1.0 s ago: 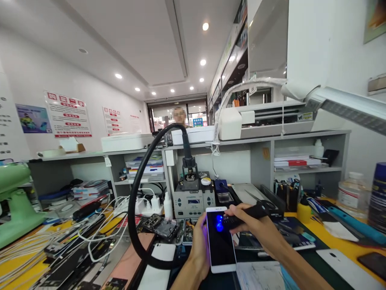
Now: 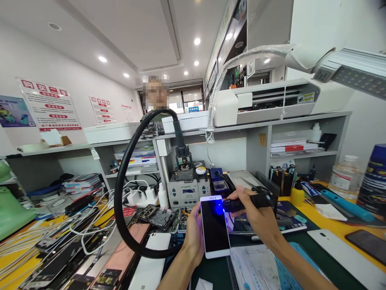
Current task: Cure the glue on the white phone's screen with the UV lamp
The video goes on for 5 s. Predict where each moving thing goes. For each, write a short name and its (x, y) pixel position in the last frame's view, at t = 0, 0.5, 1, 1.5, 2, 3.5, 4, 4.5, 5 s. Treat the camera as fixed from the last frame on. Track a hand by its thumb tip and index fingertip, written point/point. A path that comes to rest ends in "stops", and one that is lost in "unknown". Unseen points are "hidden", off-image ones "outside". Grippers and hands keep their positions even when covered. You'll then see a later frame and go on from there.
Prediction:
black handheld UV lamp: (246, 203) (241, 205) (246, 203) (243, 204) (243, 204) (239, 210) (239, 205) (239, 204) (247, 202)
right hand: (237, 188)/(230, 200) (227, 194)/(223, 202) (229, 191)/(228, 198) (227, 196)/(225, 201) (226, 195)/(226, 202) (220, 206)/(219, 203) (223, 204)/(221, 197) (221, 202)/(221, 197) (227, 196)/(228, 196)

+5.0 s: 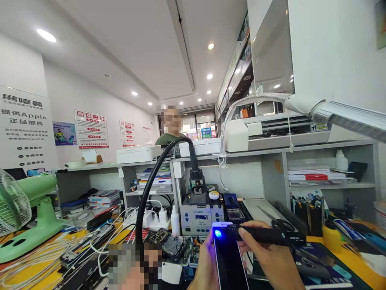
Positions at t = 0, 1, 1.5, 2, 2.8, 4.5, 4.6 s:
white smartphone with black screen: (228, 256) (227, 247) (227, 264) stops
black handheld UV lamp: (262, 236) (270, 232) (273, 240) (271, 242) (259, 239) (257, 228) (255, 228)
right hand: (241, 226)/(242, 226) (255, 213)/(255, 228) (274, 209)/(271, 238) (264, 214)/(264, 243) (244, 227)/(242, 230) (241, 229)/(242, 222) (241, 227)/(243, 222)

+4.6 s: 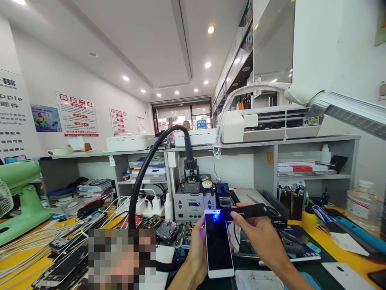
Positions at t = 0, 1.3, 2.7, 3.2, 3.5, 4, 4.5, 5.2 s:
white smartphone with black screen: (218, 242) (219, 225) (218, 241) stops
black handheld UV lamp: (245, 212) (246, 212) (249, 220) (253, 224) (250, 226) stops
right hand: (233, 211)/(235, 207) (238, 208)/(239, 205) (236, 209)/(235, 213) (233, 209)/(231, 212) (231, 210)/(228, 215) (230, 211)/(230, 218) (232, 215)/(228, 219) (233, 213)/(228, 214)

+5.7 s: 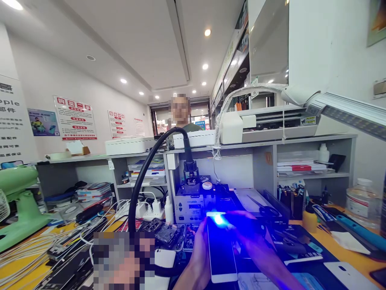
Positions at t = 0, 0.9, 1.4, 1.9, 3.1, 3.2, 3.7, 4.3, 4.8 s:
black handheld UV lamp: (249, 225) (245, 222) (244, 224) (243, 224) (240, 212) (239, 212) (241, 213) (247, 211) (242, 215)
left hand: (208, 215)/(226, 221) (208, 216)/(227, 224) (208, 218)/(227, 223) (209, 218)/(224, 222) (212, 222)/(224, 222) (212, 221)/(224, 221) (213, 220)/(228, 224) (211, 218)/(226, 222) (208, 217)/(224, 220)
right hand: (228, 224)/(227, 215) (232, 216)/(229, 219) (231, 219)/(226, 221) (229, 223)/(227, 220) (226, 210)/(227, 209) (225, 211)/(227, 210) (227, 212)/(227, 211) (233, 207)/(234, 209) (227, 214)/(229, 213)

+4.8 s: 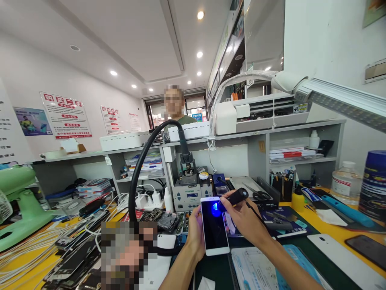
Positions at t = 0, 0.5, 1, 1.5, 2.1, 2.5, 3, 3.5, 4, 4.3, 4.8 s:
white smartphone with black screen: (214, 226) (212, 223) (208, 217) (209, 218) (210, 219) (214, 222) stops
black handheld UV lamp: (235, 199) (232, 204) (229, 209) (227, 213) (223, 215) (229, 209) (235, 204) (239, 201) (237, 202) (235, 205) (233, 206)
right hand: (221, 199)/(223, 199) (220, 204)/(222, 204) (220, 208)/(221, 212) (217, 213)/(218, 219) (213, 215)/(213, 217) (218, 209)/(217, 205) (224, 202)/(222, 198) (226, 199)/(224, 198) (224, 201)/(225, 201) (225, 205)/(224, 202) (223, 206)/(224, 208)

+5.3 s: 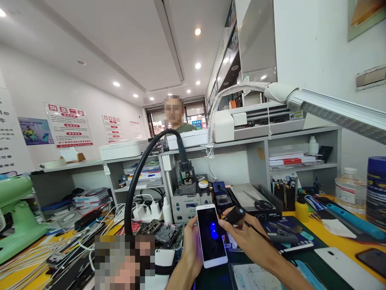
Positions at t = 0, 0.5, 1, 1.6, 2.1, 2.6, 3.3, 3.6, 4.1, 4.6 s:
black handheld UV lamp: (232, 218) (230, 223) (225, 229) (230, 221) (238, 214) (242, 209) (242, 209) (242, 209) (240, 212) (237, 214)
right hand: (222, 219)/(223, 222) (221, 223)/(226, 233) (216, 232)/(217, 235) (220, 221)/(217, 218) (225, 213)/(223, 208) (231, 208)/(230, 206) unknown

